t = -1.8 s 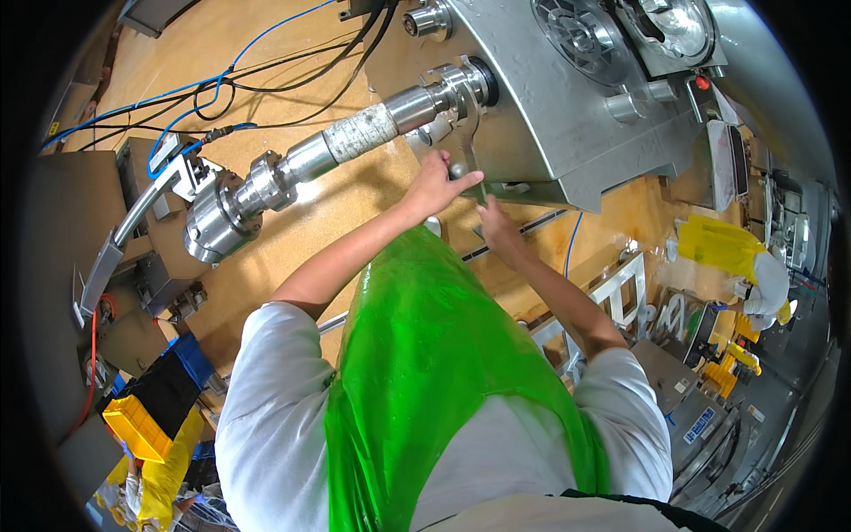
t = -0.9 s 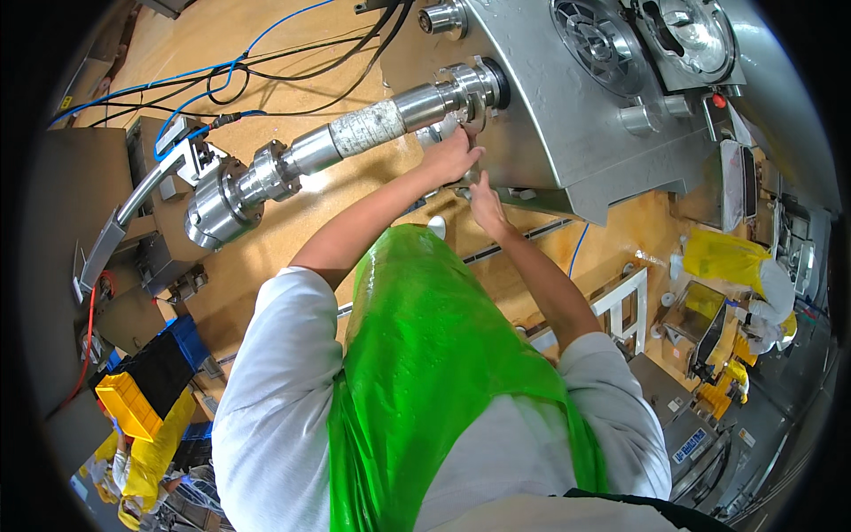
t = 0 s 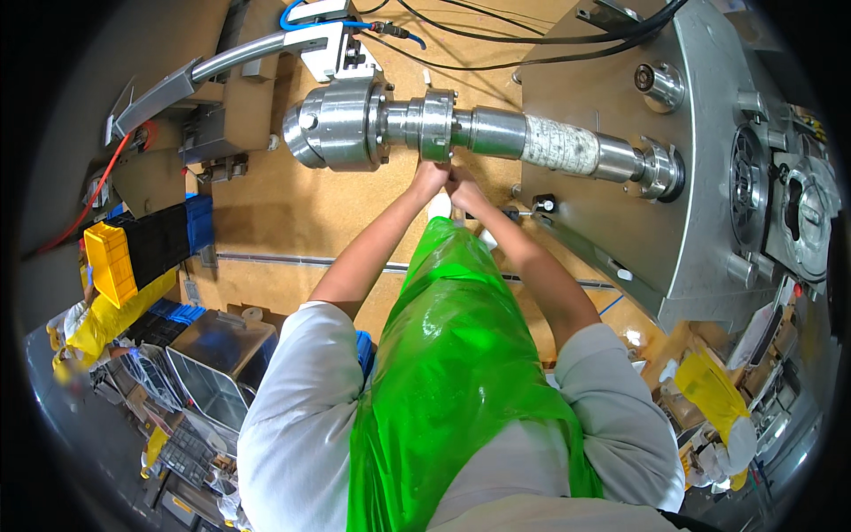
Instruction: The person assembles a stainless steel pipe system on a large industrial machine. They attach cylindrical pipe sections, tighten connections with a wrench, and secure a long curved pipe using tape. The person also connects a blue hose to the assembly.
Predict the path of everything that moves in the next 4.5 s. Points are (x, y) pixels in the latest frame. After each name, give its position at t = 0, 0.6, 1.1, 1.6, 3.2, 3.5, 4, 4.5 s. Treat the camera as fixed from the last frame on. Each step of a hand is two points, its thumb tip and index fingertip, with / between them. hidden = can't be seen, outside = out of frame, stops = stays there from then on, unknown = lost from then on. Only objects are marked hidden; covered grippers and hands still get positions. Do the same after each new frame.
steel hook wrench: (449, 184) (453, 190) (462, 188) (453, 199) (424, 201) (433, 168) (576, 287) (648, 247)
notched steel coupling collar: (437, 125) (448, 140) (477, 133) (466, 104) (424, 127) (415, 117) (430, 122) (430, 122)
left hand: (447, 145)/(447, 155) (434, 148)/(435, 149) (465, 176)/(465, 170) (462, 165)/(454, 168) (444, 149)/(436, 171) (441, 134)/(439, 151) (585, 254)/(590, 285) (660, 223)/(650, 231)
right hand: (437, 175)/(443, 178) (448, 154)/(449, 157) (445, 171)/(445, 176) (417, 235)/(413, 243) (408, 203)/(406, 191) (420, 183)/(424, 178) (592, 353)/(586, 350) (653, 321)/(654, 318)

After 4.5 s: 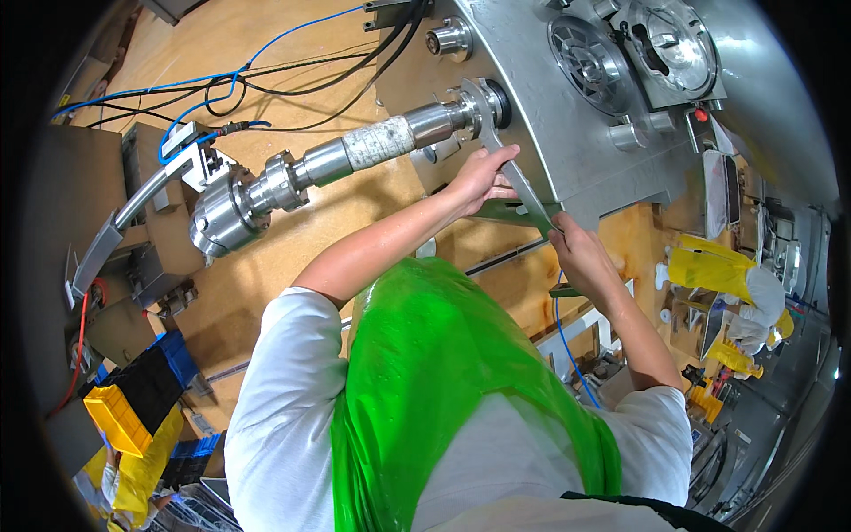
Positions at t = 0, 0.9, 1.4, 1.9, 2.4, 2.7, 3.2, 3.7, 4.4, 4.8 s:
steel hook wrench: (513, 173) (468, 175) (509, 172) (510, 168) (509, 164) (504, 171) (495, 171) stops
left hand: (513, 147)/(512, 160) (471, 171)/(461, 169) (521, 170)/(506, 194) (457, 98)/(447, 100) (429, 65)/(420, 78) (453, 87)/(440, 96) (455, 102)/(435, 96) (430, 78)/(422, 91) (455, 101)/(447, 99) (459, 100)/(450, 90)
right hand: (554, 231)/(558, 229) (447, 198)/(454, 189) (535, 239)/(538, 238) (542, 229)/(547, 234) (541, 228)/(543, 226) (521, 226)/(527, 225) (509, 225)/(509, 225) stops

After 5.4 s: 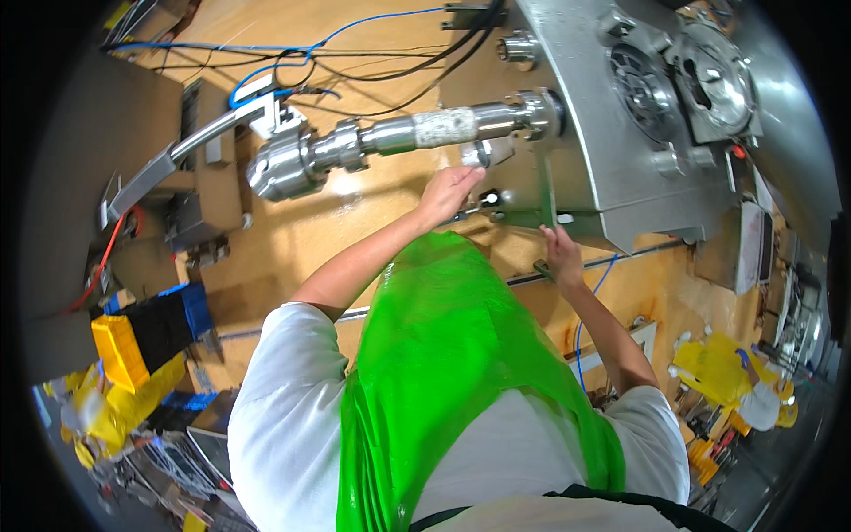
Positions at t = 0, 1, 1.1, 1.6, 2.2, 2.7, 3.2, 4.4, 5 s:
steel hook wrench: (545, 184) (385, 201) (384, 197) (375, 207) (374, 202) (380, 191) (381, 215) (363, 186) (611, 275)
notched steel coupling collar: (350, 145) (348, 150) (348, 151) (352, 155) (354, 148) (359, 145) (350, 148) (335, 166) (338, 144)
left hand: (478, 172)/(464, 193) (377, 165)/(380, 178) (378, 165)/(379, 176) (379, 194)/(383, 197) (372, 180)/(377, 172) (380, 170)/(383, 158) (374, 170)/(378, 178) (359, 178)/(364, 180) (366, 203)/(368, 212)
right hand: (546, 232)/(546, 230) (374, 214)/(386, 214) (373, 207)/(379, 204) (365, 211)/(364, 210) (366, 207)/(363, 202) (366, 180)/(361, 177) (368, 215)/(369, 211) (371, 206)/(382, 209) (596, 326)/(617, 317)

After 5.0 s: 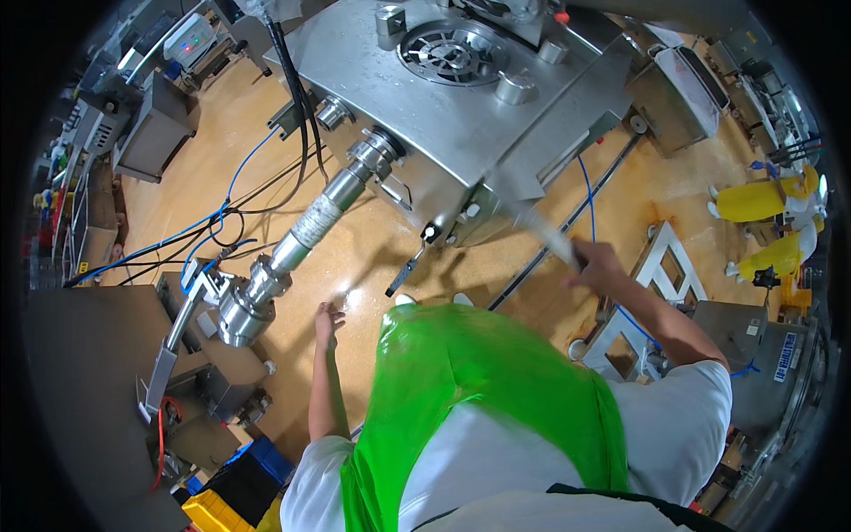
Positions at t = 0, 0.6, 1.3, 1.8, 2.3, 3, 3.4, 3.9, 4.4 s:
threaded steel ring nut: hidden hidden outside outside outside (469, 523) (472, 524) outside outside
left hand: (328, 303)/(334, 308) (358, 396)/(366, 400) (430, 457)/(439, 454) (456, 503)/(465, 501) (472, 511)/(475, 507) (461, 521)/(465, 520) (465, 524)/(468, 521) outside outside
right hand: (556, 281)/(575, 257) (532, 129)/(537, 143) (447, 93)/(469, 83) (321, 384)/(321, 373) (296, 463)/(289, 457) (324, 519)/(321, 516) outside outside outside

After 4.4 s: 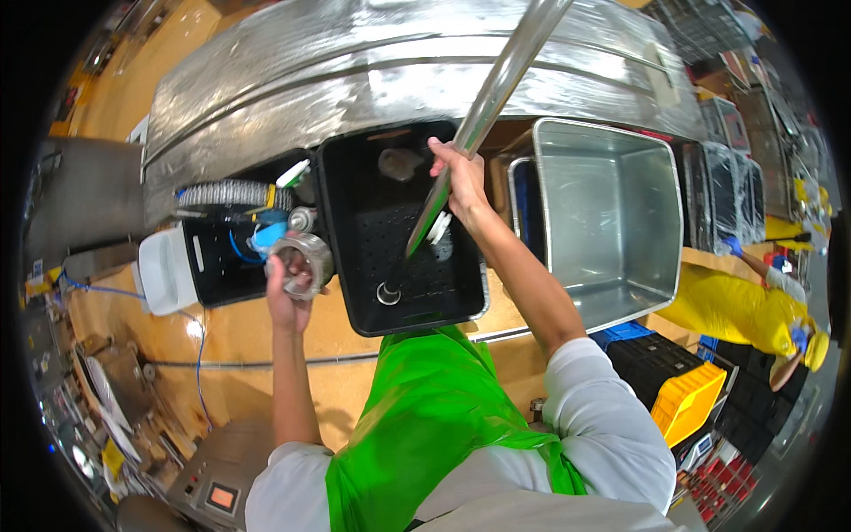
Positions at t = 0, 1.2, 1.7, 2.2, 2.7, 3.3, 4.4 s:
long steel pipe: (468, 140) (590, 432) (526, 475) (446, 529) (454, 518) (486, 517) outside
threaded steel ring nut: (300, 263) (721, 297) (621, 443) (474, 510) (475, 523) (497, 522) outside
left hand: (270, 258)/(292, 235) (724, 282)/(737, 304) (650, 429)/(634, 447) (502, 516)/(513, 516) (498, 478)/(494, 481) (518, 486)/(513, 486) (524, 502)/(526, 503)
right hand: (434, 142)/(440, 153) (517, 467)/(517, 472) (482, 484)/(489, 482) (461, 503)/(471, 503) (455, 515)/(464, 523) (497, 521)/(495, 512) outside

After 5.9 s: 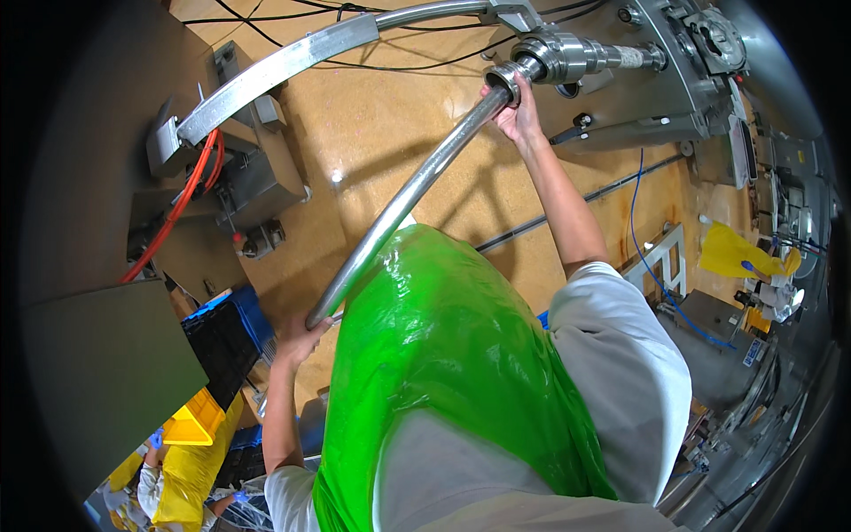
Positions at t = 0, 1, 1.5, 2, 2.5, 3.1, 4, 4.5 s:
long steel pipe: (396, 213) (406, 201) stops
threaded steel ring nut: (503, 85) (524, 69) (525, 64) (524, 64) (523, 65) (525, 63) stops
right hand: (520, 74)/(493, 80) (555, 91)/(505, 64) (549, 88)/(498, 68) (551, 87)/(500, 70) (550, 94)/(504, 68) (531, 91)/(530, 92) (531, 54)/(517, 60) (536, 60)/(512, 62)

